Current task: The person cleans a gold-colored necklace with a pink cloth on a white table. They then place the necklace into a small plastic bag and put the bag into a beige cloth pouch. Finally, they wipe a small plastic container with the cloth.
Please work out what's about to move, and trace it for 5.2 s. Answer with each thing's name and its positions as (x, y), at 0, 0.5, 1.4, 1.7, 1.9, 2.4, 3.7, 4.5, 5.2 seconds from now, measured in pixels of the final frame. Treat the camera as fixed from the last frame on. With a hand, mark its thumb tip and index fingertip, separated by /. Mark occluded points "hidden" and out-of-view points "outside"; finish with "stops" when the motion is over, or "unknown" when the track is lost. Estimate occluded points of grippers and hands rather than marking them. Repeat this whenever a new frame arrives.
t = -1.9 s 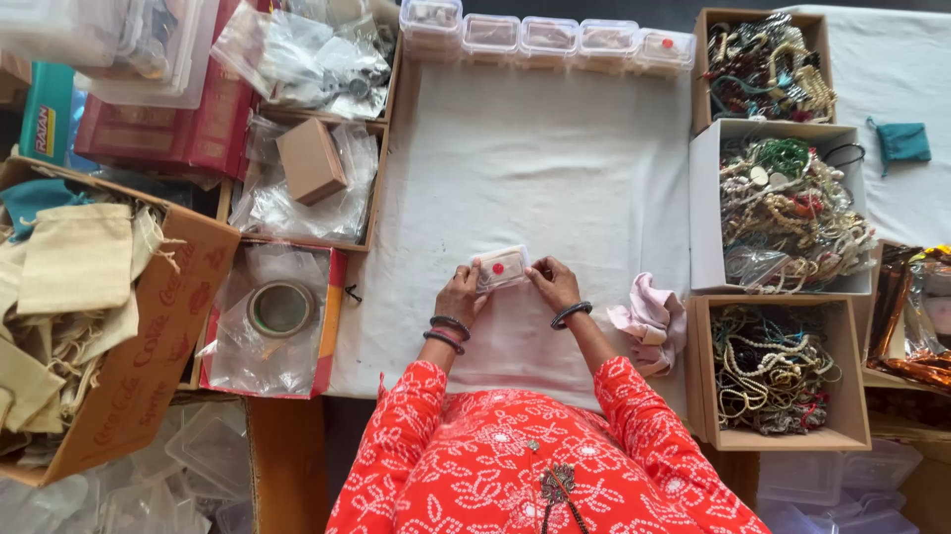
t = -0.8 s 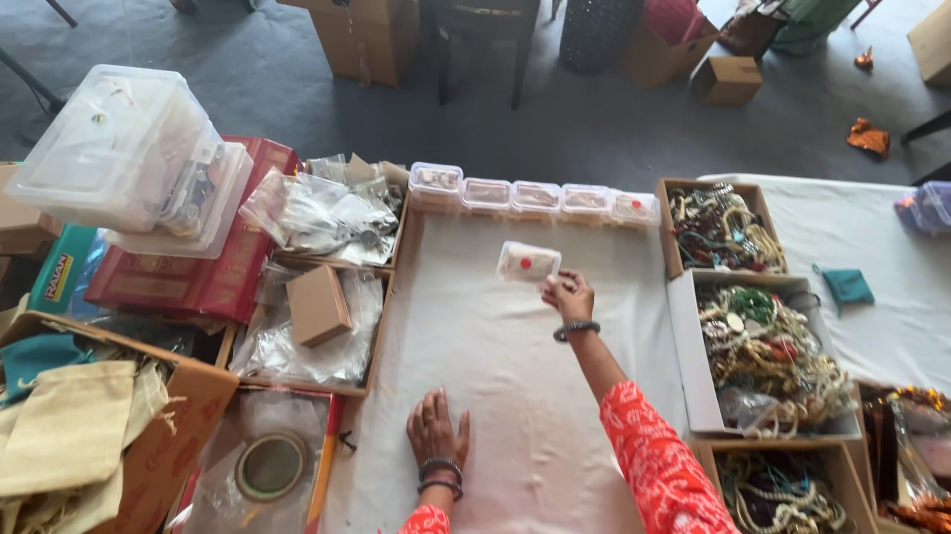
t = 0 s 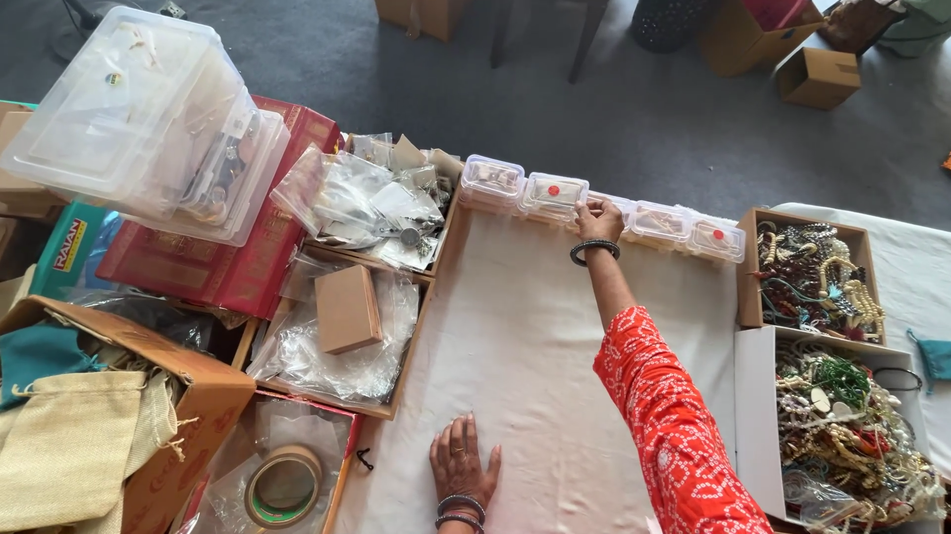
left hand: (497, 447)/(468, 414) (499, 447)/(469, 415) (499, 453)/(470, 424) (487, 454)/(474, 437) (485, 458)/(498, 452) (497, 464)/(508, 460) (504, 468)/(512, 459) (505, 469)/(513, 461) (576, 499)/(580, 496)
right hand: (578, 201)/(584, 207) (576, 204)/(579, 208) (549, 458)/(548, 430) (599, 531)/(599, 509) outside/(678, 506) outside outside outside outside

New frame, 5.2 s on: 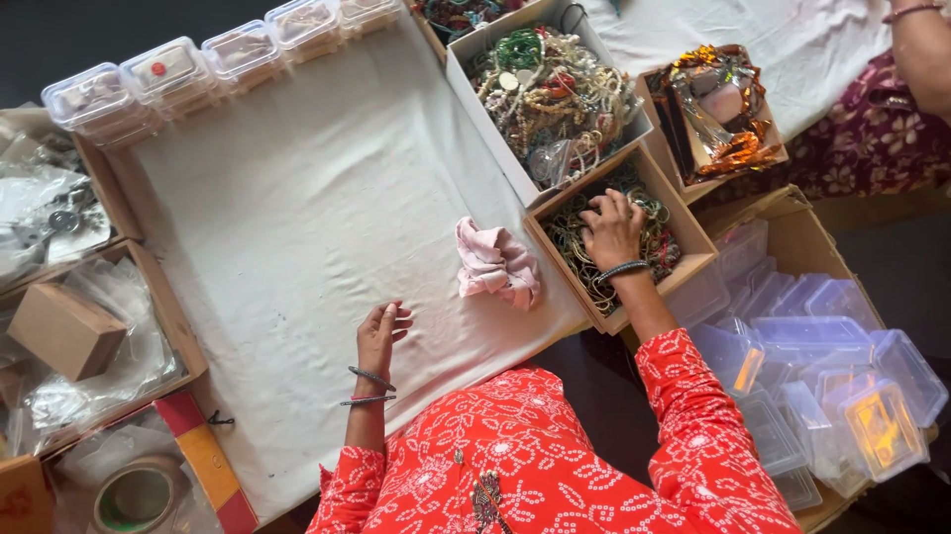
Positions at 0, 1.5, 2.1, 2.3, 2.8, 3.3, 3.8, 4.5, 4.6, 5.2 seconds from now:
gold-colored beaded necklace: hidden (636, 199) (683, 233) (673, 245) (673, 263) (685, 253) (691, 235) (589, 213) (522, 238) (384, 272)
left hand: (391, 306)/(401, 302) (530, 261)/(527, 232) (599, 259)/(593, 249) (594, 247)/(594, 243) (636, 168)/(640, 168) (610, 262)/(618, 228) (604, 260)/(613, 245) (536, 231)/(550, 209) (468, 227)/(502, 214) (315, 301)/(334, 288)
right hand: (585, 231)/(584, 218) (687, 168)/(682, 173) (805, 195)/(796, 198) (782, 206)/(774, 209) (729, 252)/(725, 256) (774, 221)/(767, 219) (826, 202)/(815, 209) (660, 202)/(652, 203) (564, 219)/(555, 220) (409, 234)/(408, 214)

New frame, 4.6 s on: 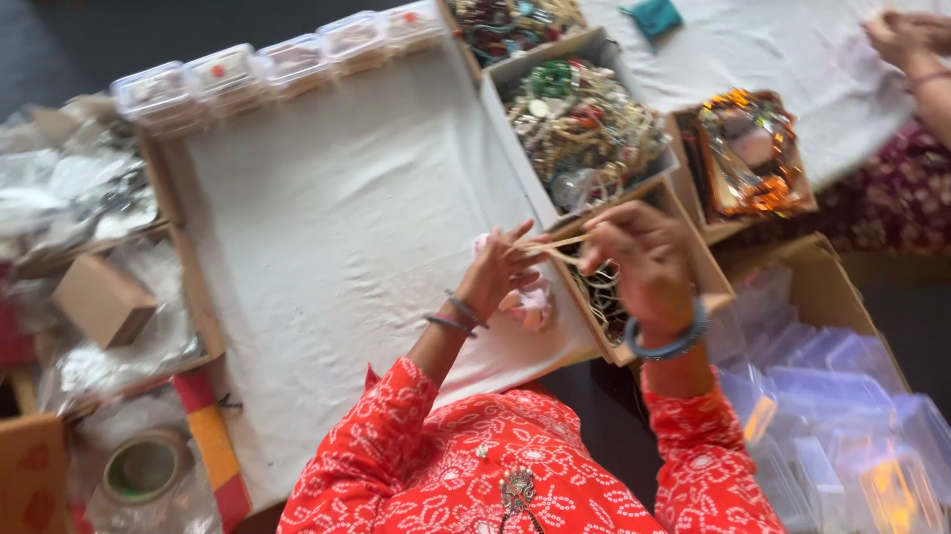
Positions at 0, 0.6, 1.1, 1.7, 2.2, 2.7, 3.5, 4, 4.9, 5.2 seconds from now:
pink cloth: (523, 300) (523, 300) (482, 266) (439, 223) (407, 282) (392, 299) (404, 275) (481, 251) (477, 258) (444, 259)
gold-colored beaded necklace: (554, 245) (413, 268) (411, 261) (412, 281) (423, 252) (425, 256) (426, 256) (431, 261) (409, 255) (408, 253)
left hand: (500, 231)/(534, 222) (342, 290)/(361, 280) (410, 331)/(390, 300) (396, 349)/(389, 322) (393, 351)/(391, 324) (395, 351)/(394, 327) (393, 351)/(392, 323) (435, 286)/(419, 267) (391, 312)/(385, 303) (420, 325)/(407, 295)
right hand: (602, 227)/(593, 227) (440, 233)/(442, 214) (493, 282)/(489, 259) (454, 234)/(447, 225) (406, 302)/(396, 286) (392, 324)/(384, 309) (418, 284)/(409, 280) (483, 272)/(486, 252) (479, 278)/(480, 254) (449, 268)/(442, 249)

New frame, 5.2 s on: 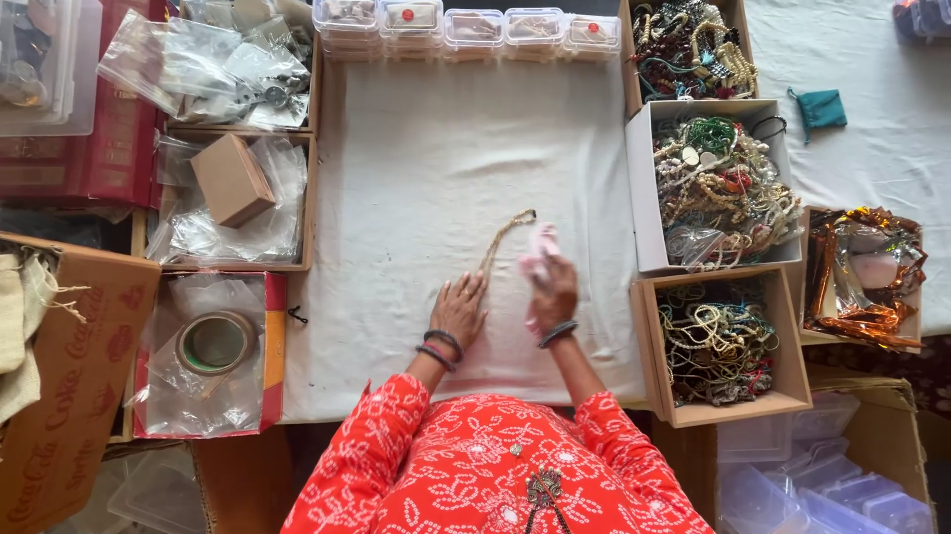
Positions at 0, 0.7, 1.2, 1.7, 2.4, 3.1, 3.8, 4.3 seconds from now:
pink cloth: (541, 261) (485, 278) (487, 278) (501, 263) (496, 274) (560, 254) (582, 236) (528, 225)
gold-colored beaded necklace: (499, 242) (514, 248) (517, 246) (527, 241) (524, 246) (498, 278) (504, 269) (516, 256)
left hand: (485, 312)/(484, 280) (469, 326)/(475, 299) (469, 324)/(474, 299) (469, 324)/(474, 296) (468, 325)/(473, 299) (498, 284)/(497, 278) (516, 304)/(514, 269) (501, 322)/(513, 293)
right hand: (537, 271)/(539, 252) (488, 293)/(488, 287) (500, 284)/(491, 278) (506, 275)/(496, 267) (506, 286)/(494, 279) (500, 297)/(502, 267) (569, 262)/(571, 238) (549, 247)/(542, 229)

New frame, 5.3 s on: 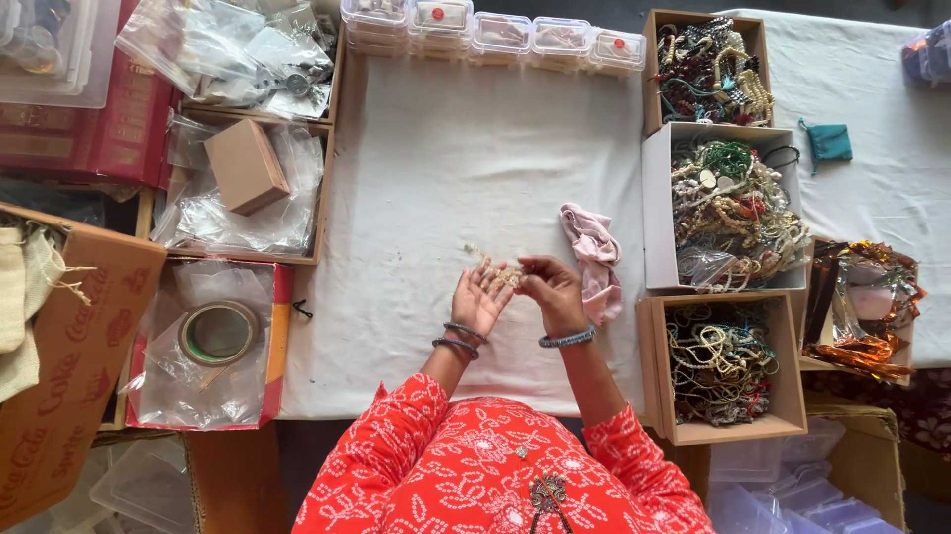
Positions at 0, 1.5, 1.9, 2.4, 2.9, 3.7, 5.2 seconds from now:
pink cloth: (594, 260) (510, 238) (478, 252) (574, 262) (500, 277) (504, 267) (495, 272)
left hand: (465, 267)/(490, 260) (489, 244)/(512, 230) (485, 244)/(508, 227) (484, 250)/(515, 239) (481, 261)/(512, 250) (484, 251)/(513, 244) (473, 256)/(495, 234)
right hand: (524, 277)/(522, 262) (496, 266)/(504, 245) (483, 279)/(487, 251) (581, 259)/(592, 236) (506, 295)/(517, 276) (510, 286)/(508, 260) (500, 283)/(490, 260)

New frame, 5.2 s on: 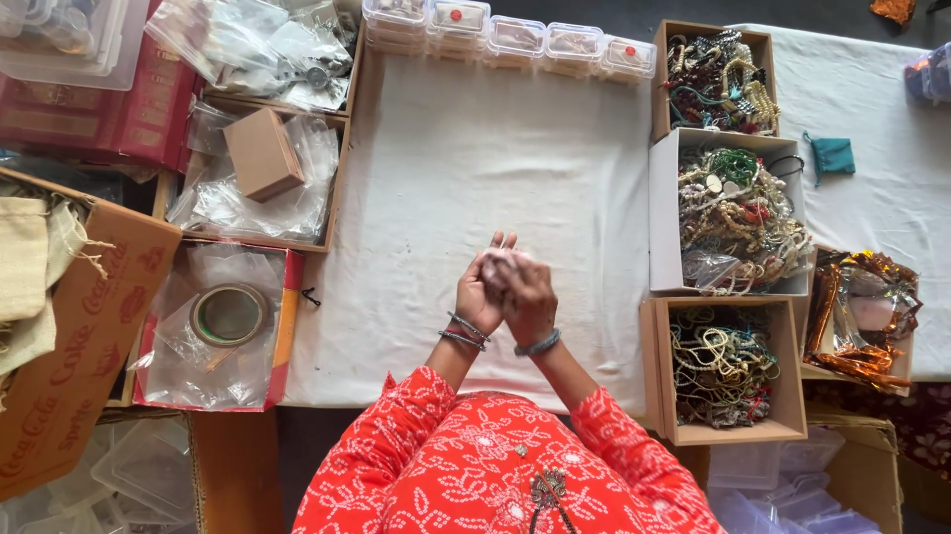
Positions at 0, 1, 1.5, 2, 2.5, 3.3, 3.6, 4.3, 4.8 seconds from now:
pink cloth: (502, 270) (506, 282) (503, 278) (556, 262) (550, 309) (484, 295) (582, 259) (615, 289) (615, 289)
gold-colored beaded necklace: hidden (489, 264) (496, 272) (504, 279) (482, 294) (496, 290) (500, 289) stops
right hand: (506, 281)/(497, 258) (508, 301)/(502, 275) (511, 296)/(497, 271) (550, 261)/(555, 245) (553, 302)/(553, 287) (484, 312)/(464, 293) (577, 263)/(580, 245) (512, 289)/(516, 279) (519, 278)/(523, 276)

